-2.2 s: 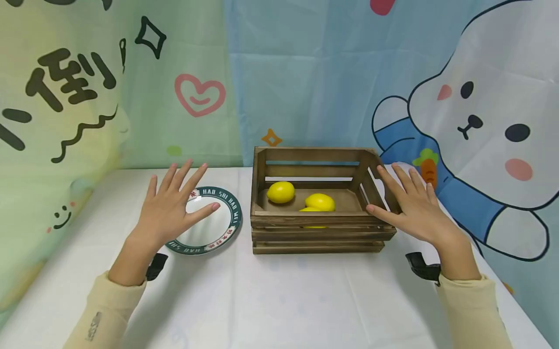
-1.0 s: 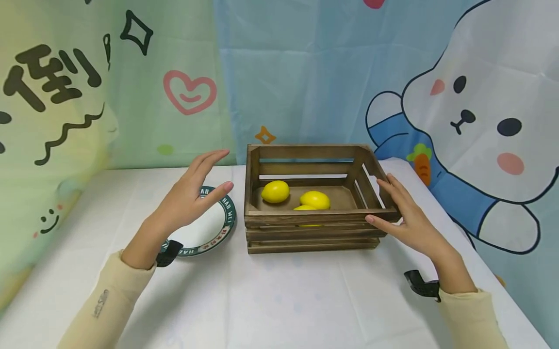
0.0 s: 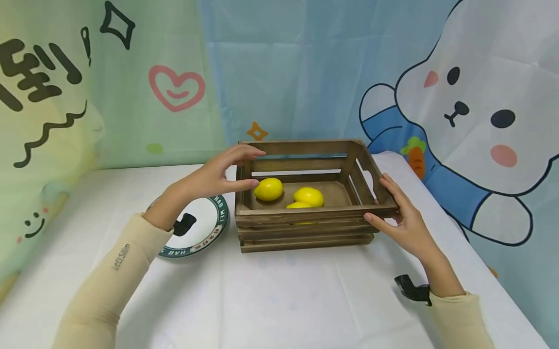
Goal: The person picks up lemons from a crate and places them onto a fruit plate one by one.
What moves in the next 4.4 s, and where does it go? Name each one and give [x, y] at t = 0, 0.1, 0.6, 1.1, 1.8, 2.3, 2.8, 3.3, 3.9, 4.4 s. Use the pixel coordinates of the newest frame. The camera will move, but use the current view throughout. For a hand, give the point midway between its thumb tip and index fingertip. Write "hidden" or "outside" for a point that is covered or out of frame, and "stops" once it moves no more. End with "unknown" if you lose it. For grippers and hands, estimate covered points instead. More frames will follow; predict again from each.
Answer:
left hand: [268, 171] [269, 171] [278, 176] [281, 175] [287, 179] [291, 182] [289, 187] [284, 190] [285, 193] [286, 194]

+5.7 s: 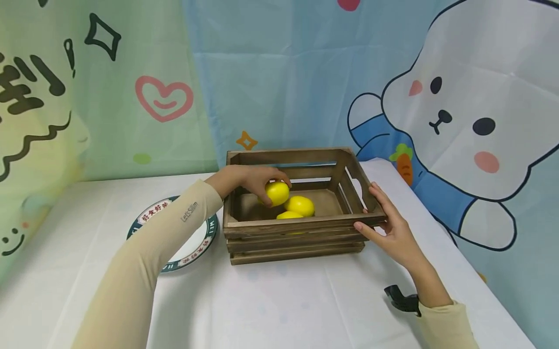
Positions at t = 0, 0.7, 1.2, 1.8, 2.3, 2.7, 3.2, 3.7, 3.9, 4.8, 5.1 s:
yellow lemon: [276, 193] [278, 184] [278, 175] [274, 173] [267, 171] [260, 176] [250, 181] [232, 185] [225, 186] [201, 204] [196, 211]
left hand: [288, 195] [291, 185] [292, 177] [288, 171] [282, 169] [274, 173] [263, 175] [244, 181] [238, 183] [214, 199] [210, 206]

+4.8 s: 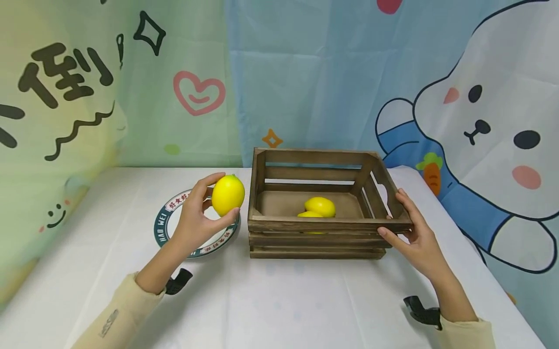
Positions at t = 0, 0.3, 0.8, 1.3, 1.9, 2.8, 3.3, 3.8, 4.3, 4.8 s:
yellow lemon: [228, 196] [223, 202] [215, 220] [210, 229] stops
left hand: [240, 192] [235, 199] [228, 216] [223, 225] [222, 230] [219, 226] [217, 221] [222, 214] [232, 211] [250, 200]

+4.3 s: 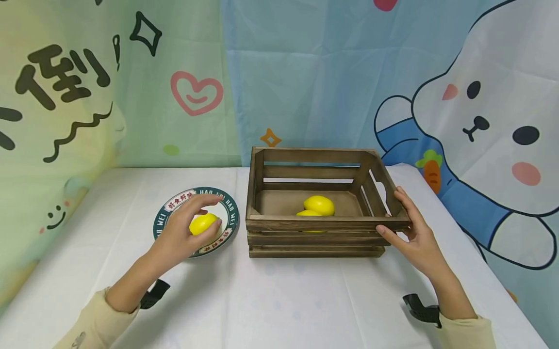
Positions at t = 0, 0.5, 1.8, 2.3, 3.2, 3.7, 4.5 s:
left hand: [230, 211] [247, 199] [305, 179] [314, 170] [346, 162] [364, 163] [350, 195]

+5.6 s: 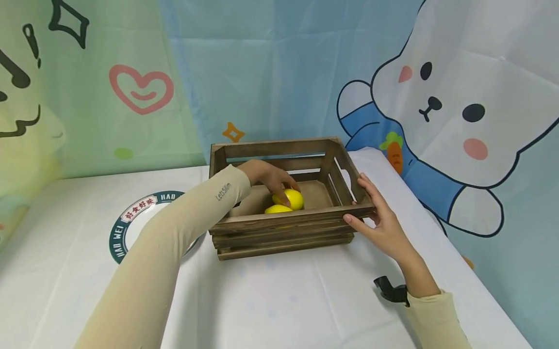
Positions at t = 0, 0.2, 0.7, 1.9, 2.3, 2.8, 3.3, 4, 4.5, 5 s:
yellow lemon: [288, 200] [288, 200] [286, 196] [302, 175] [308, 177] [317, 167] [316, 166] [296, 170] [271, 187] [226, 195]
left hand: [302, 197] [302, 198] [302, 197] [316, 176] [320, 178] [330, 169] [330, 169] [314, 173] [291, 189] [248, 197]

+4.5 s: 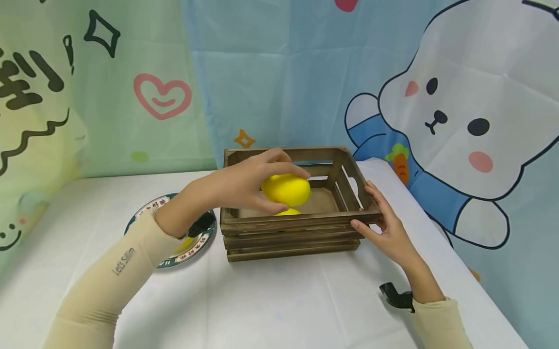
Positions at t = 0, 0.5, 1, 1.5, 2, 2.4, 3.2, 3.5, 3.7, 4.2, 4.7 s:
yellow lemon: [286, 189] [245, 194] [213, 202] [180, 222] [160, 241] [140, 241] [143, 239] stops
left hand: [303, 193] [262, 198] [230, 204] [198, 223] [178, 239] [161, 236] [160, 233] [162, 232] [163, 229] [158, 224] [166, 210]

